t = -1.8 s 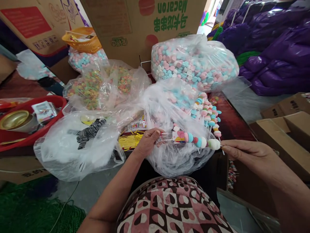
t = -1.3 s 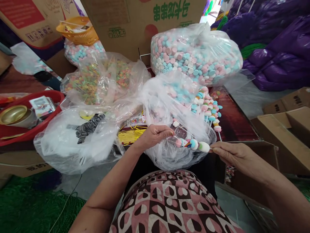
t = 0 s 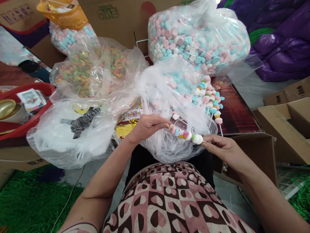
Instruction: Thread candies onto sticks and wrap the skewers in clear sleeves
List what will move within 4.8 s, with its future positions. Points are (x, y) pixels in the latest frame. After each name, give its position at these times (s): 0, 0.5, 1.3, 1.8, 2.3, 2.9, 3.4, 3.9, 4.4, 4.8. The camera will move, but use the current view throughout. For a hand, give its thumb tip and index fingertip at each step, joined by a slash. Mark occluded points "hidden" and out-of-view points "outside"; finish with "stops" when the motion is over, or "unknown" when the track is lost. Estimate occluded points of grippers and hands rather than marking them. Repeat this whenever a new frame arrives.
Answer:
pastel marshmallow skewer: (188, 136) (184, 121) (173, 112) (176, 112) (173, 114) (170, 119) (173, 118) (172, 119) (175, 119) (171, 120)
clear printed candy sleeve: (174, 129) (167, 105) (154, 88) (162, 93) (155, 91) (153, 99) (155, 103) (153, 102) (157, 102) (149, 104)
left hand: (171, 125)/(171, 126) (144, 86)/(166, 82) (176, 98)/(175, 96) (174, 98)/(172, 85) (174, 100)/(174, 97) (147, 90)/(155, 92) (153, 97)/(159, 96) (160, 98)/(166, 98) (170, 104)/(174, 104) (156, 96)/(162, 96)
right hand: (200, 143)/(200, 144) (195, 131)/(190, 132) (186, 130)/(179, 130) (182, 129)/(180, 130) (184, 128)/(179, 129) (185, 132)/(182, 131) (187, 131)/(181, 134) (181, 135)/(179, 135) (184, 133)/(179, 135) (181, 134)/(178, 134)

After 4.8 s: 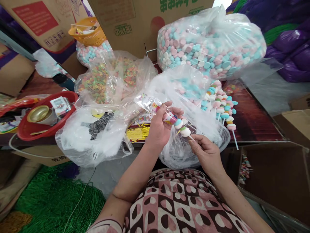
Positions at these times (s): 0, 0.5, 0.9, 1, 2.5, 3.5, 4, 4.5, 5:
pastel marshmallow skewer: (180, 125) (180, 129) (182, 126) (181, 126) (183, 130) (184, 132) (183, 129) (176, 127) (179, 130)
clear printed candy sleeve: (159, 109) (164, 107) (162, 107) (161, 109) (168, 115) (169, 120) (169, 118) stops
left hand: (165, 103)/(171, 102) (174, 107)/(182, 110) (176, 108)/(176, 101) (163, 102)/(168, 97) (163, 105)/(168, 105) (171, 111)/(166, 119) (174, 112)/(173, 118) (167, 110)/(165, 115) (172, 113)/(170, 117)
right hand: (190, 140)/(187, 139) (193, 140)/(187, 144) (192, 139)/(187, 138) (192, 140)/(189, 138) (193, 140)/(189, 140) (196, 141)/(190, 146) (191, 138)/(187, 136) (182, 136)/(181, 124) (176, 132)/(178, 124)

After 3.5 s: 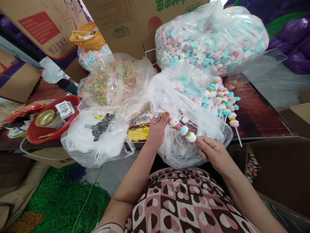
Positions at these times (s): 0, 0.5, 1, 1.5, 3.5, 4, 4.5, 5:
pastel marshmallow skewer: (184, 130) (183, 127) (176, 126) (179, 128) (183, 126) (185, 126) (186, 127) (180, 128)
clear printed candy sleeve: (168, 119) (168, 117) (164, 117) (166, 116) (169, 114) (170, 111) (170, 113) (167, 114)
left hand: (169, 109)/(166, 118) (172, 111)/(172, 117) (167, 109)/(164, 114) (171, 112)/(169, 116) (183, 121)/(178, 118) (174, 112)/(176, 111) (184, 117)/(182, 115) (180, 115)/(176, 116)
right hand: (196, 139)/(191, 145) (191, 136)/(187, 134) (183, 134)/(181, 123) (176, 130)/(178, 122) (180, 130)/(184, 118) (185, 129)/(185, 124) (184, 131)/(188, 119) (190, 147)/(187, 140)

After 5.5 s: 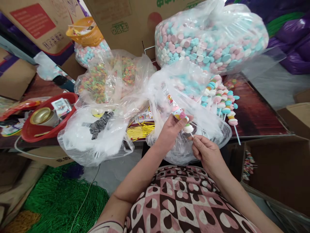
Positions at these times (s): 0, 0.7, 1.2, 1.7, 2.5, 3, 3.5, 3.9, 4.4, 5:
clear printed candy sleeve: (173, 106) (165, 109) (166, 109) (166, 113) (167, 115) (170, 114) (169, 108) (170, 106) (167, 108) (168, 105)
left hand: (188, 116)/(186, 114) (178, 106)/(180, 107) (166, 103)/(168, 101) (166, 107)/(164, 109) (169, 108)/(167, 112) (174, 110)/(172, 117) (178, 111)/(180, 110) (181, 113)/(179, 107) (187, 115)/(189, 123) (179, 114)/(181, 116)
right hand: (193, 137)/(188, 139) (190, 139)/(184, 139) (191, 138)/(187, 135) (200, 138)/(196, 138) (200, 139)/(197, 140) (197, 139)/(195, 138) (191, 136)/(189, 137) (193, 133)/(187, 134) (191, 133)/(185, 136) (190, 135)/(184, 139)

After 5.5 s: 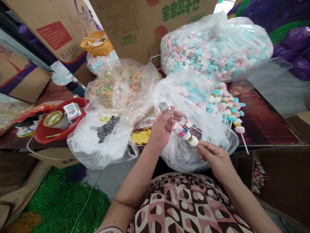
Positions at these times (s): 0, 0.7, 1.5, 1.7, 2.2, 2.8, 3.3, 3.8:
pastel marshmallow skewer: (187, 135) (190, 130) (190, 134) (191, 135) (192, 135) (195, 133) (209, 130) (202, 130)
clear printed candy sleeve: (172, 119) (170, 137) (174, 142) (174, 143) (174, 145) (174, 132) (180, 132) (177, 129)
left hand: (170, 110)/(175, 109) (185, 120)/(186, 117) (187, 124)/(188, 128) (189, 126)/(190, 129) (188, 128)/(187, 134) (166, 116)/(171, 114) (176, 122)/(174, 124) (164, 116)/(166, 123)
right hand: (196, 145)/(193, 143) (198, 143)/(194, 145) (188, 138)/(185, 130) (189, 137)/(185, 136) (189, 136)/(184, 139) (187, 136)/(190, 131) (194, 133)/(200, 126) (199, 131)/(197, 127)

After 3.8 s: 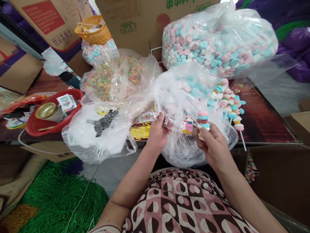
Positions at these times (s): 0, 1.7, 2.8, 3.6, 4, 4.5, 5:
pastel marshmallow skewer: (204, 126) (195, 131) (197, 139) (193, 139) stops
right hand: (200, 126)/(198, 123) (187, 134)/(189, 118) (196, 141)/(191, 131) (188, 141)/(184, 133) (192, 137)/(188, 129) (189, 141)/(185, 134) (190, 141)/(186, 134)

